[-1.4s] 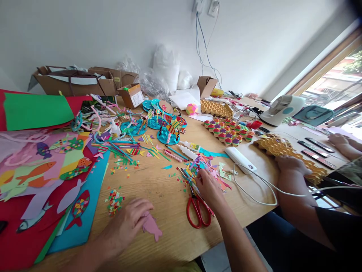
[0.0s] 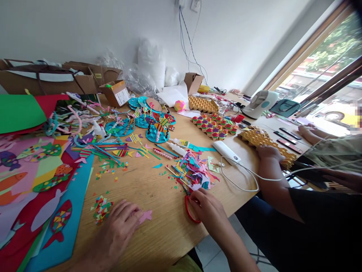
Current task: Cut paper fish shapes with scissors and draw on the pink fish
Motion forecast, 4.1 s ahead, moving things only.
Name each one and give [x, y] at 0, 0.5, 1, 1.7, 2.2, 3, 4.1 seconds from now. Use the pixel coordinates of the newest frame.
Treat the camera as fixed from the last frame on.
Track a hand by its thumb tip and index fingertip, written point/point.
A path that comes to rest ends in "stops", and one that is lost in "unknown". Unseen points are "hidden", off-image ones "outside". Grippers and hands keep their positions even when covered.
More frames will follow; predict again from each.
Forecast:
pink paper fish: [143, 217] [142, 218] [137, 219] stops
left hand: [140, 218]/[148, 213] [133, 218]/[145, 214] [128, 211]/[138, 207] [129, 192]/[133, 192] [125, 191]/[127, 194] [103, 167]/[104, 172] [128, 183]/[133, 179]
right hand: [192, 199]/[189, 201] [179, 188]/[176, 189] [177, 186]/[174, 189] [135, 193]/[134, 188] [132, 191]/[128, 194] [144, 183]/[138, 183] [143, 184]/[138, 175]

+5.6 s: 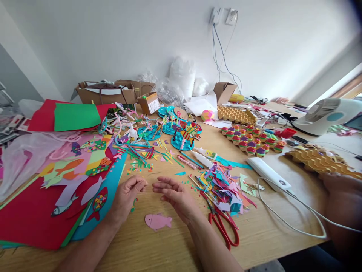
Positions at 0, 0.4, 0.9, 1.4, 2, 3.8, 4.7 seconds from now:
left hand: [146, 182]/[146, 188] [150, 186]/[153, 189] [153, 190]/[157, 190] [155, 193]/[160, 198] [153, 195]/[155, 205] [160, 205]/[160, 209] [162, 218]/[165, 211]
right hand: [162, 192]/[159, 180] [152, 194]/[151, 188] [151, 191]/[149, 191] [157, 189]/[155, 197] [168, 188]/[168, 198] [221, 261]/[219, 269] [171, 215]/[169, 215]

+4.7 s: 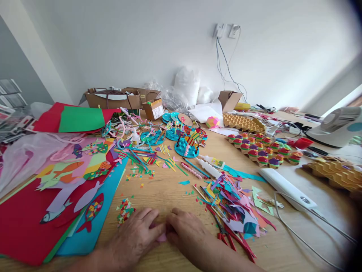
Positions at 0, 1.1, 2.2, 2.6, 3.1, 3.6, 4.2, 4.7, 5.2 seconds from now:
pink paper fish: [162, 236] [165, 221] stops
right hand: [173, 231]/[169, 232] [182, 220]/[175, 222] [162, 190]/[167, 206] [166, 197]/[166, 208] [164, 195]/[166, 202] [172, 192]/[169, 195] [173, 183]/[168, 189] [169, 183]/[169, 195] [169, 182]/[168, 188]

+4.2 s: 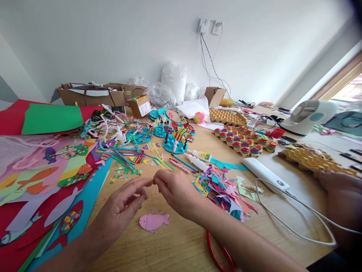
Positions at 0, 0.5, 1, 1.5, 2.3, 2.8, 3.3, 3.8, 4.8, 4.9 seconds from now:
left hand: [144, 195]/[154, 181] [144, 198]/[155, 179] [142, 196]/[150, 180] [140, 192]/[147, 179] [143, 186]/[148, 193] [148, 197]/[136, 209] [148, 190]/[138, 202] [148, 187]/[145, 198] [148, 189]/[140, 202] [147, 192]/[140, 204]
right hand: [159, 182]/[154, 188] [154, 181]/[155, 195] [154, 180]/[153, 187] [155, 179]/[155, 180] [167, 196]/[144, 187] [167, 199]/[144, 201] [168, 195]/[145, 195] [170, 194]/[147, 188] [171, 193]/[146, 192] [171, 194]/[146, 194]

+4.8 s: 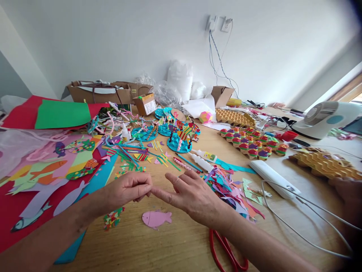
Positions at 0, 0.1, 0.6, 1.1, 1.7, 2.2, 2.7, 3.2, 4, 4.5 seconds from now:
left hand: [153, 186]/[145, 198] [151, 189]/[144, 200] [151, 182]/[148, 194] [150, 185]/[145, 194] [151, 179]/[149, 190] [151, 184]/[151, 193] [150, 182]/[148, 193] [145, 182]/[142, 194] [151, 179]/[156, 180] [158, 200]/[170, 195]
right hand: [175, 192]/[150, 189] [175, 193]/[150, 190] [175, 191]/[153, 183] [175, 191]/[152, 184] [165, 211]/[151, 179] [167, 209]/[150, 185] [163, 213]/[150, 183] [157, 224]/[147, 185] [164, 189]/[163, 181] [161, 185]/[160, 196]

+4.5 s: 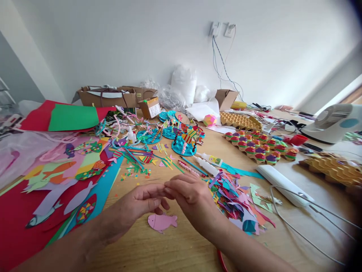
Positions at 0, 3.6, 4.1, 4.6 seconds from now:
left hand: [165, 202]/[176, 198] [217, 265]/outside [206, 249]/[218, 269] [189, 206]/[202, 208]

